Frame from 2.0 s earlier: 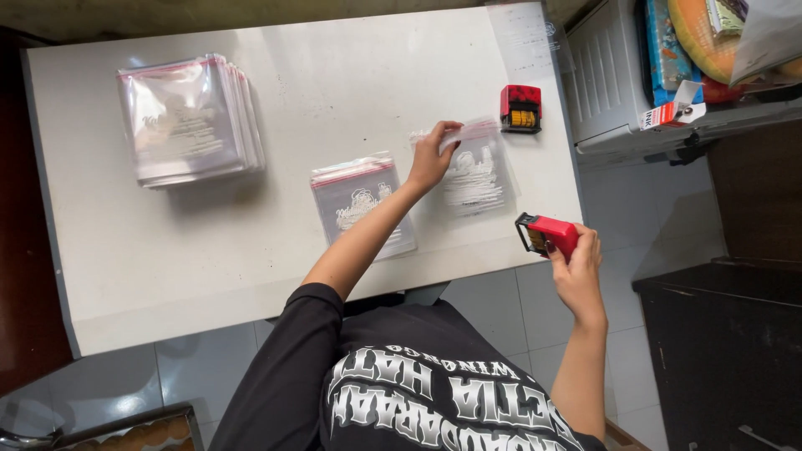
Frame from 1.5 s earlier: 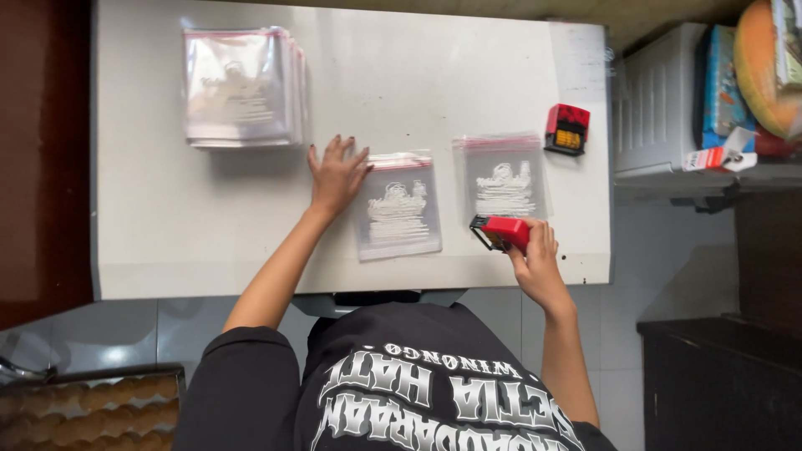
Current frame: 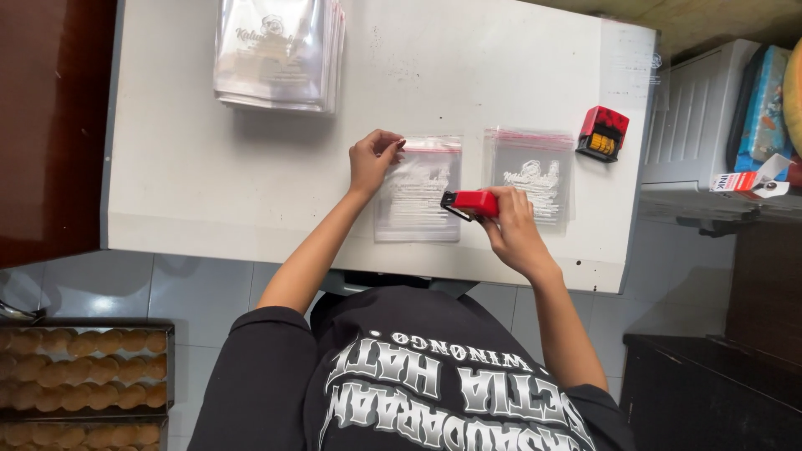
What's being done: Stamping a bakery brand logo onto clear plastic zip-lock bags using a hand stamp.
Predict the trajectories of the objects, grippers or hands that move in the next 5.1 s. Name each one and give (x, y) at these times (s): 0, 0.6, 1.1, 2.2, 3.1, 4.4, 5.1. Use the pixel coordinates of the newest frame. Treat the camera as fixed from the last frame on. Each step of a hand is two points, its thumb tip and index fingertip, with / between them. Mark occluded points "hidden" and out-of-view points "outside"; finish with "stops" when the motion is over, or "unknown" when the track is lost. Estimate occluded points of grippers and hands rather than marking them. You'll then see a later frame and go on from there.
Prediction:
red hand stamp: (471, 204) (416, 218) (415, 217) (411, 211) (489, 202) (638, 273) (483, 219)
clear printed plastic bag: (419, 189) (418, 186) (417, 185) (417, 182) (420, 186) (543, 169) (526, 177)
left hand: (402, 145)/(401, 140) (401, 144)/(401, 139) (399, 145)/(400, 141) (396, 146)/(399, 139) (400, 143)/(404, 136) (546, 137)/(540, 134) (409, 159)/(410, 147)
right hand: (480, 219)/(484, 194) (427, 225)/(419, 205) (426, 226)/(417, 201) (405, 213)/(403, 203) (487, 210)/(497, 189) (643, 273)/(652, 273) (480, 225)/(490, 208)

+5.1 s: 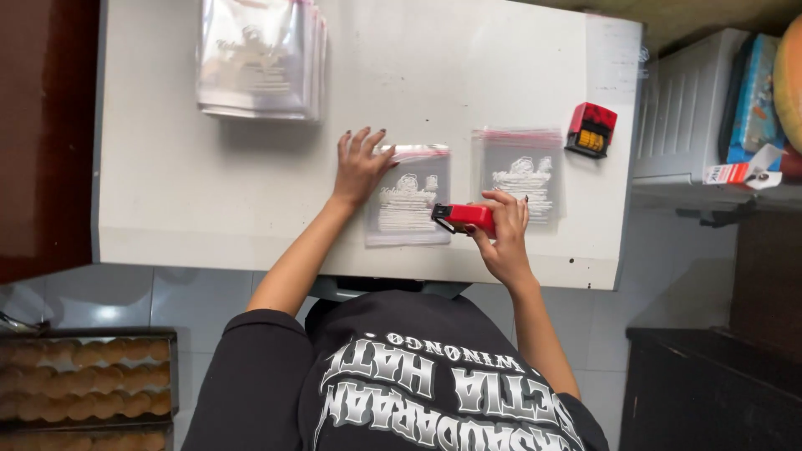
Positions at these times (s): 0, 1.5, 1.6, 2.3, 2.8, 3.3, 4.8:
red hand stamp: (465, 219) (400, 219) (400, 219) (400, 219) (408, 215) (526, 220) (567, 257)
clear printed plastic bag: (407, 195) (404, 189) (404, 189) (405, 188) (403, 190) (415, 190) (511, 172)
left hand: (394, 160)/(394, 148) (394, 151)/(388, 147) (394, 152)/(388, 147) (392, 154)/(390, 151) (392, 156)/(391, 150) (428, 152)/(429, 146) (400, 157)/(398, 141)
right hand: (462, 225)/(472, 207) (401, 229)/(393, 206) (401, 230)/(394, 205) (404, 225)/(401, 210) (423, 219)/(415, 203) (527, 235)/(541, 214) (562, 270)/(582, 254)

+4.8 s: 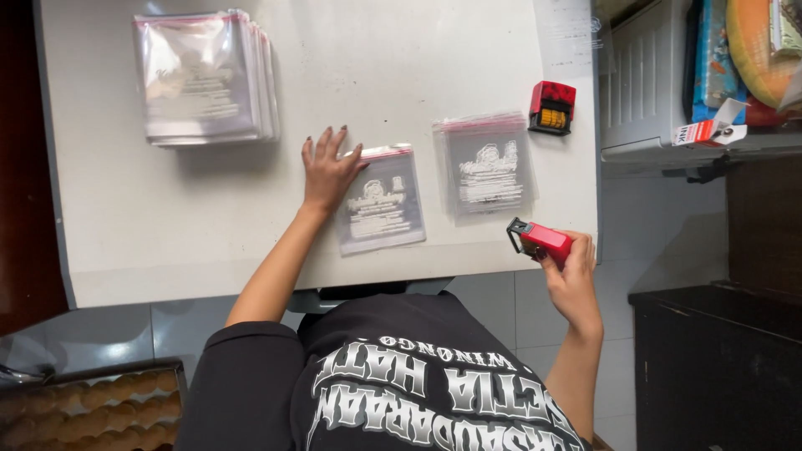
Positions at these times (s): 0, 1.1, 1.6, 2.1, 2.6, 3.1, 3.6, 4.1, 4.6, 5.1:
red hand stamp: (541, 242) (467, 197) (371, 223) (358, 227) (356, 226) (360, 227) (359, 225) (470, 208) (541, 231) (579, 242)
clear printed plastic bag: (378, 200) (366, 196) (364, 196) (357, 196) (353, 195) (350, 195) (353, 198) (350, 204) (436, 166) (496, 152)
left hand: (366, 163)/(361, 147) (352, 152)/(350, 144) (354, 151)/(351, 141) (351, 151)/(348, 142) (350, 151)/(347, 142) (350, 152)/(347, 143) (352, 152)/(350, 143) (362, 152)/(360, 142) (417, 119)/(420, 108) (478, 110)/(479, 99)
right hand: (538, 255)/(556, 237) (470, 210)/(478, 184) (378, 229)/(363, 211) (363, 228)/(346, 218) (361, 229)/(346, 217) (375, 237)/(350, 220) (370, 231)/(351, 218) (480, 219)/(477, 191) (545, 240)/(558, 217) (580, 252)/(598, 231)

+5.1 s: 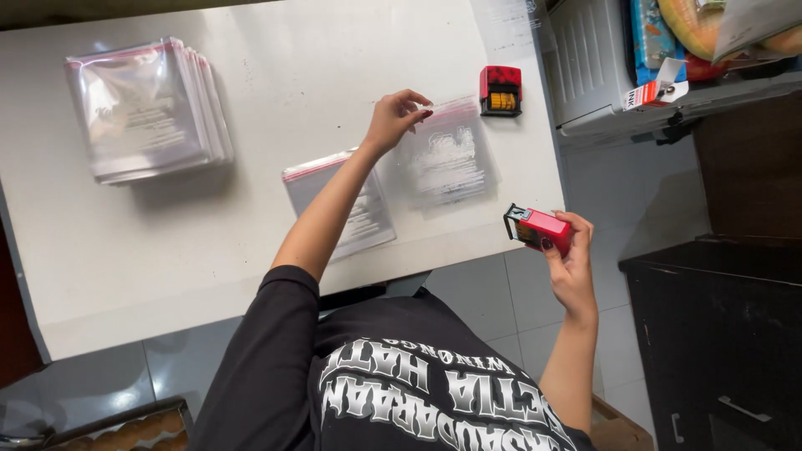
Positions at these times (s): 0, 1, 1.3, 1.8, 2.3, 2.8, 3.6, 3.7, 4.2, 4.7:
red hand stamp: (539, 229) (404, 220) (387, 220) (384, 219) (385, 218) (385, 164) (429, 152) (421, 164) (370, 221) (345, 242)
clear printed plastic bag: (343, 207) (343, 207) (340, 209) (338, 210) (333, 212) (324, 216) (346, 206) stops
left hand: (429, 113)/(428, 103) (309, 192)/(302, 178) (316, 191)/(304, 180) (311, 189)/(306, 165) (320, 200)/(318, 180) (320, 237)/(330, 247) (307, 170)/(312, 168) (324, 176)/(325, 168) stops
right hand: (542, 239)/(555, 217) (413, 229)/(405, 203) (397, 227)/(387, 203) (393, 226)/(383, 201) (394, 225)/(383, 200) (404, 153)/(387, 139) (446, 141)/(420, 136) (439, 153)/(419, 144) (381, 225)/(364, 202) (351, 243)/(331, 232)

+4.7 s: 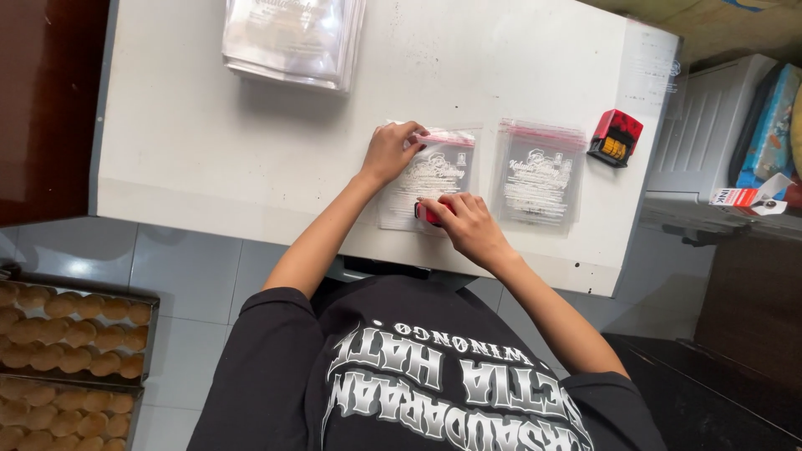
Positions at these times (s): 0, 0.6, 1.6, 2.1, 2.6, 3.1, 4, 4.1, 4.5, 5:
red hand stamp: (431, 213) (427, 208) (432, 207) (503, 201) (597, 249) (615, 272) (595, 252) (592, 251) (587, 247) (557, 224)
clear printed plastic bag: (429, 178) (429, 173) (428, 174) (429, 177) (504, 163) (548, 173) (541, 169) (541, 168) (539, 170) (531, 164)
left hand: (421, 147)/(424, 134) (418, 149)/(423, 135) (417, 147)/(422, 134) (419, 145)/(426, 136) (471, 128)/(473, 119) (526, 131)/(531, 125) (531, 141)/(531, 135) (530, 139)/(529, 134) (519, 126)/(512, 112) (398, 138)/(397, 121)
right hand: (435, 216)/(423, 198) (423, 184)/(430, 186) (409, 209)/(431, 193) (501, 215)/(515, 191) (593, 256)/(617, 247) (608, 276)/(633, 271) (590, 258)/(615, 250) (587, 256)/(612, 248) (579, 253)/(604, 243) (552, 232)/(574, 218)

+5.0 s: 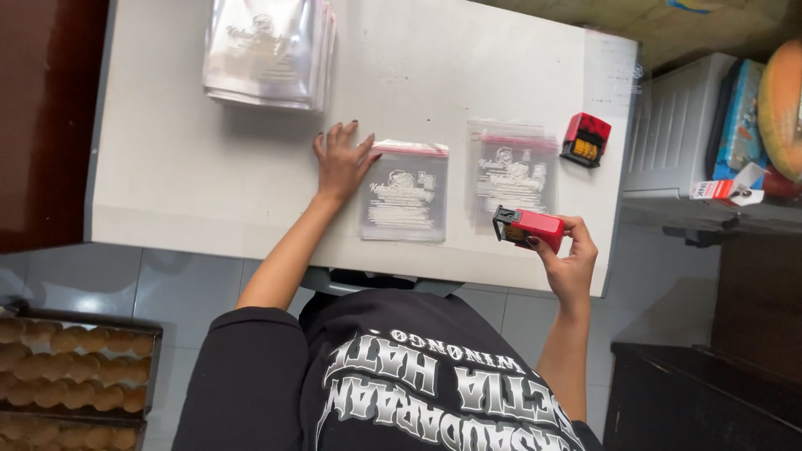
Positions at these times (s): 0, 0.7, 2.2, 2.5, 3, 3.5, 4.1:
red hand stamp: (529, 228) (490, 213) (437, 208) (452, 209) (417, 218) (398, 225) (406, 222)
left hand: (375, 156)/(373, 139) (378, 162)/(379, 157) (391, 167)/(379, 168) (390, 168)/(381, 169) (386, 165)/(374, 165) (386, 168)/(375, 167) (408, 191)/(367, 144)
right hand: (525, 236)/(545, 221) (484, 220)/(502, 204) (433, 212)/(442, 195) (450, 212)/(460, 193) (417, 228)/(418, 207) (402, 234)/(395, 212) (422, 207)/(409, 187)

